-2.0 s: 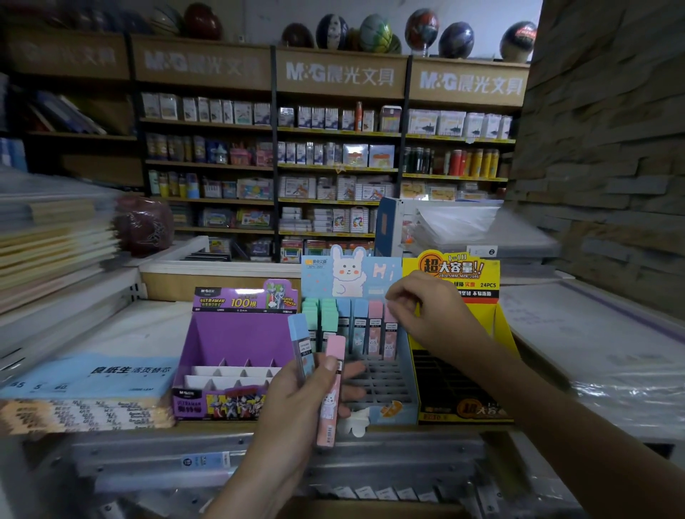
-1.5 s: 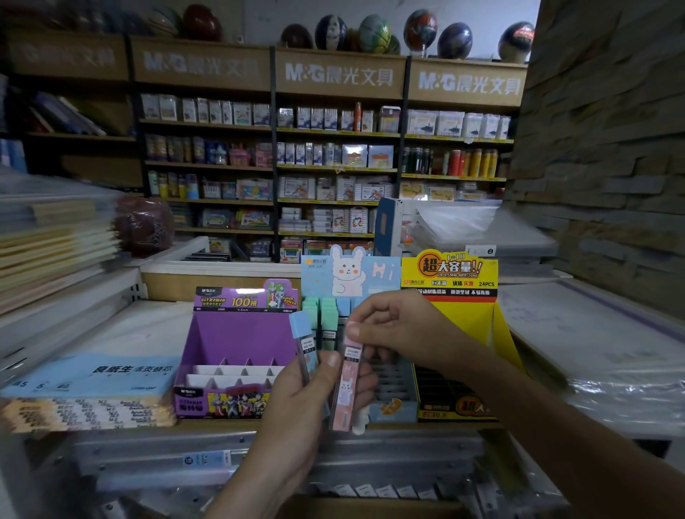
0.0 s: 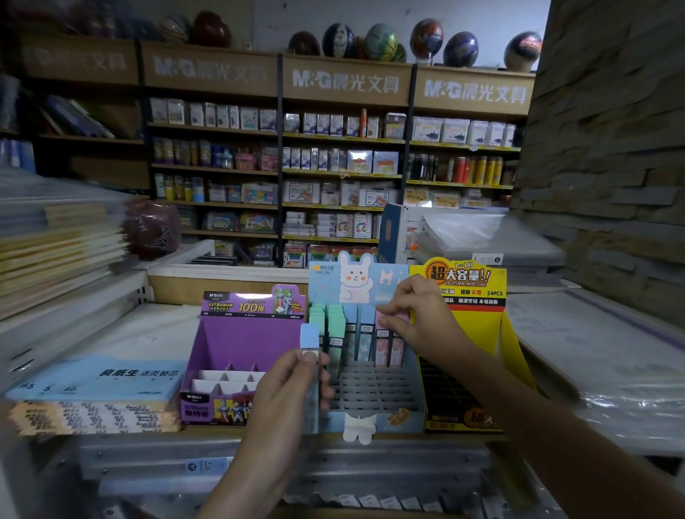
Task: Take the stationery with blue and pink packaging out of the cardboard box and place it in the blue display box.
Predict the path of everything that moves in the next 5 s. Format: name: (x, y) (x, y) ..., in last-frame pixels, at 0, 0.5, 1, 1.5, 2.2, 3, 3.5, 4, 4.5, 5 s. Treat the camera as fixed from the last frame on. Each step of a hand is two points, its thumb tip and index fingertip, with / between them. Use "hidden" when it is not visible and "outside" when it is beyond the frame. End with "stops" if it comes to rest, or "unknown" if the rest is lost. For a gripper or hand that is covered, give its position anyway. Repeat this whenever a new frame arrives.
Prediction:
blue pencil lead case: (309, 377) (346, 328) (356, 305) (359, 330) (351, 332) (351, 340) (349, 332) stops
left hand: (310, 351)/(332, 360) (349, 314)/(355, 316) (362, 292)/(360, 291) (373, 305)/(368, 309) (367, 303)/(374, 298) (362, 318)/(366, 310) (338, 490)/(348, 480) outside outside outside
right hand: (380, 319)/(380, 313) (426, 329)/(421, 322) (460, 381)/(466, 406) (460, 381)/(467, 403) (460, 380)/(464, 400) (467, 373)/(466, 388) (410, 481)/(415, 509) outside outside outside

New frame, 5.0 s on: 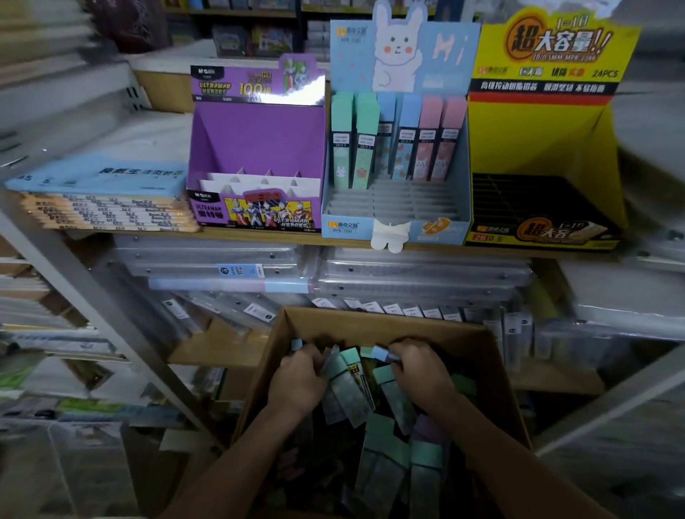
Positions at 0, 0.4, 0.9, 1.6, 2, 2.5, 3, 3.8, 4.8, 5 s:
blue pencil lead case: (390, 356) (383, 368) (386, 362) (373, 349) (380, 329) (408, 266) (424, 182) (396, 133) (405, 141) (404, 142)
green pencil lead case: hidden hidden (377, 354) (362, 343) (366, 320) (401, 249) (362, 200) (340, 181) stops
blue pencil lead case: (329, 362) (331, 372) (332, 378) (338, 337) (352, 313) (377, 240) (341, 195) (316, 180) (310, 186) (311, 186)
left hand: (330, 357)/(321, 366) (343, 359)/(320, 383) (350, 375)/(334, 386) (363, 322)/(369, 319) (374, 300)/(381, 304) (416, 238)/(423, 233) (370, 170)/(373, 198) (336, 174)/(341, 185) (328, 178)/(333, 185) (334, 173)/(340, 178)
right hand: (393, 355)/(390, 353) (382, 368)/(394, 371) (379, 366)/(388, 365) (369, 348)/(370, 336) (374, 321)/(371, 307) (414, 213)/(408, 249) (446, 140)/(442, 153) (404, 80)/(396, 68) (384, 104)/(388, 96) (385, 107)/(388, 99)

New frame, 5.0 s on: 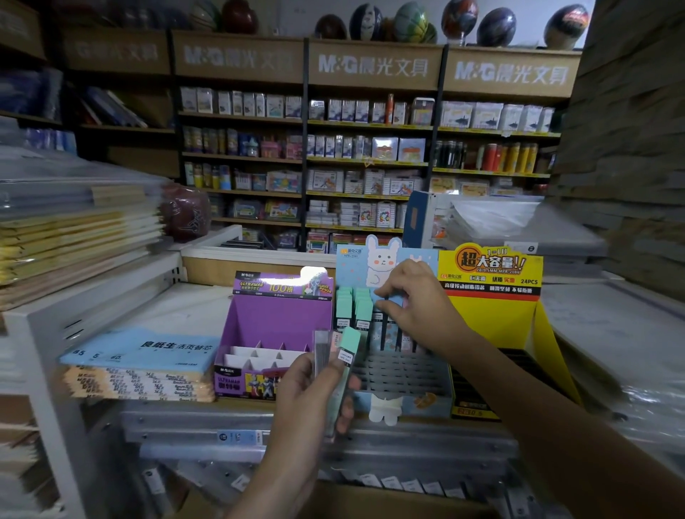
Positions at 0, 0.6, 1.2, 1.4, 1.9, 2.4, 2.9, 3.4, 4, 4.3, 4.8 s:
green pencil lead case: (344, 372) (373, 371) (371, 316) (360, 326) (343, 332) stops
pink pencil lead case: (334, 358) (364, 367) (295, 363) (288, 362) (287, 360) (295, 366) (353, 355) (394, 363) (435, 321) (431, 322) (428, 325)
blue pencil lead case: (321, 369) (349, 361) (279, 360) (272, 361) (272, 360) (278, 360) (313, 375) (337, 346) (360, 340) (359, 345) (358, 351)
left hand: (339, 358)/(345, 363) (369, 352)/(376, 349) (298, 342)/(307, 354) (291, 343)/(296, 360) (295, 364)/(292, 369) (301, 349)/(309, 350) (343, 369)/(336, 361) (369, 344)/(361, 351) (361, 339)/(379, 347) stops
right hand: (376, 300)/(378, 294) (385, 334)/(386, 327) (387, 288)/(389, 278) (372, 300)/(371, 290) (348, 312)/(343, 303) (348, 315)/(345, 291) (380, 330)/(380, 326) (393, 368)/(390, 357) (436, 315)/(443, 297) (433, 314)/(432, 309) (430, 317)/(426, 298)

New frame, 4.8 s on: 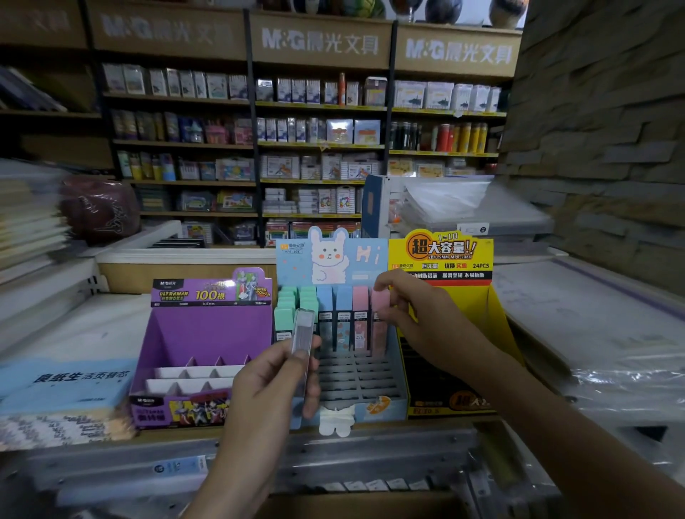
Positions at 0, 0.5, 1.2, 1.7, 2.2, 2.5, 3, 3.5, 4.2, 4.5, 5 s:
blue pencil lead case: (301, 362) (307, 357) (328, 331) (336, 313) (332, 302) (325, 320) stops
left hand: (300, 350)/(321, 351) (309, 349)/(321, 352) (318, 322)/(338, 331) (344, 317)/(337, 298) (333, 291)/(339, 270) (328, 294)/(340, 291) (326, 300)/(341, 285) (329, 310)/(333, 288) (319, 459)/(329, 455) outside outside
right hand: (381, 313)/(375, 294) (381, 316)/(374, 291) (447, 359)/(456, 387) (451, 364)/(454, 388) (451, 365)/(455, 388) (451, 361)/(459, 390) (450, 358)/(461, 392) (447, 360)/(458, 390) (407, 467)/(417, 495) outside outside

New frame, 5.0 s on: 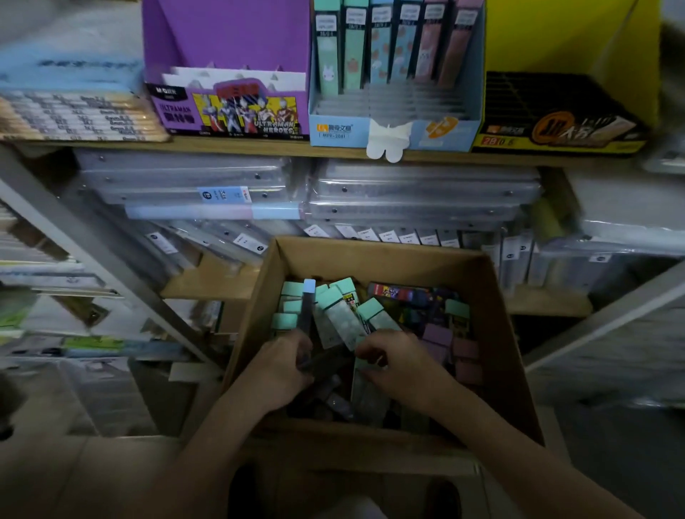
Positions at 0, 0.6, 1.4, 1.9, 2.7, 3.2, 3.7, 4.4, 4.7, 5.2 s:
pink pencil lead case: hidden hidden hidden hidden (346, 299) (353, 296) (382, 258) (434, 160) (460, 118) outside
pink pencil lead case: hidden hidden hidden hidden (337, 300) (341, 296) (340, 264) (329, 177) (344, 153) (353, 99)
green pencil lead case: hidden hidden hidden hidden (324, 306) (326, 295) (320, 259) (307, 170) (320, 145) (330, 88)
pink pencil lead case: hidden hidden hidden hidden (310, 295) (314, 282) (307, 248) (308, 181) (308, 145) (308, 73)
left hand: (316, 375)/(317, 349) (305, 366)/(307, 349) (320, 380)/(316, 364) (312, 371)/(314, 360) (336, 305)/(344, 299) (340, 284)/(356, 276) (347, 255)/(361, 244) (332, 153)/(347, 164) (351, 133)/(368, 139) (361, 71)/(379, 89)
right hand: (363, 369)/(355, 355) (322, 380)/(317, 352) (338, 366)/(323, 342) (331, 371)/(323, 350) (325, 327)/(316, 309) (342, 307)/(324, 290) (374, 274)/(364, 262) (436, 142)/(404, 152) (467, 97)/(438, 129) outside

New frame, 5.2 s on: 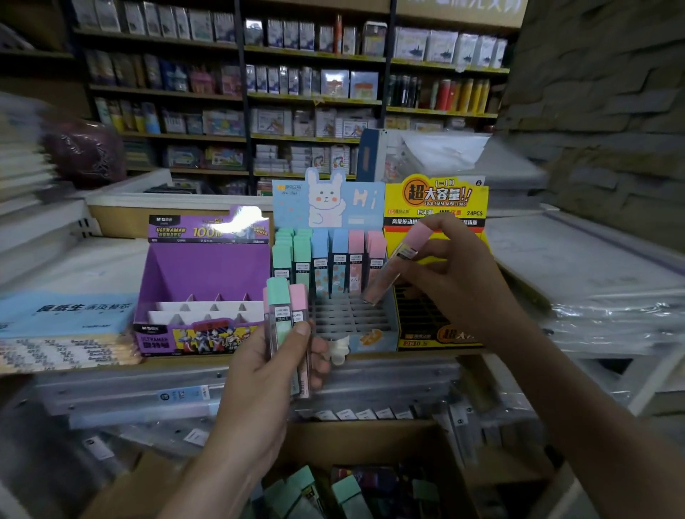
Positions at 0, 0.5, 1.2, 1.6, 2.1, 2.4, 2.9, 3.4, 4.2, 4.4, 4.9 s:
pink pencil lead case: (397, 262) (371, 254) (359, 264) stops
pink pencil lead case: (301, 340) (301, 326) (304, 323) (303, 323) (309, 325) (330, 333) (380, 309) (392, 262) (367, 270) (365, 271) (361, 271)
green pencil lead case: (284, 335) (285, 321) (288, 318) (288, 318) (293, 320) (313, 327) (291, 344) (277, 354) (281, 359) (282, 358) (292, 351)
pink pencil lead case: (268, 326) (271, 316) (273, 312) (273, 311) (278, 313) (298, 318) (276, 339) (258, 354) (263, 355) (263, 355) (268, 351)
left hand: (305, 324)/(319, 331) (304, 310)/(319, 320) (308, 310)/(323, 318) (308, 309)/(324, 318) (312, 311)/(324, 309) (332, 318)/(344, 318) (314, 338)/(327, 335) (289, 349)/(310, 351) (294, 354)/(312, 350) (292, 352)/(312, 348) (294, 337)/(310, 343)
right hand: (397, 262)/(412, 245) (377, 230)/(371, 218) (363, 240)/(363, 230) (357, 248)/(362, 245) (365, 251)/(362, 234) (331, 304)/(333, 309) (390, 283)/(391, 273) (405, 242)/(402, 239) (376, 251)/(377, 239) (374, 254)/(378, 243) (375, 248)/(372, 238)

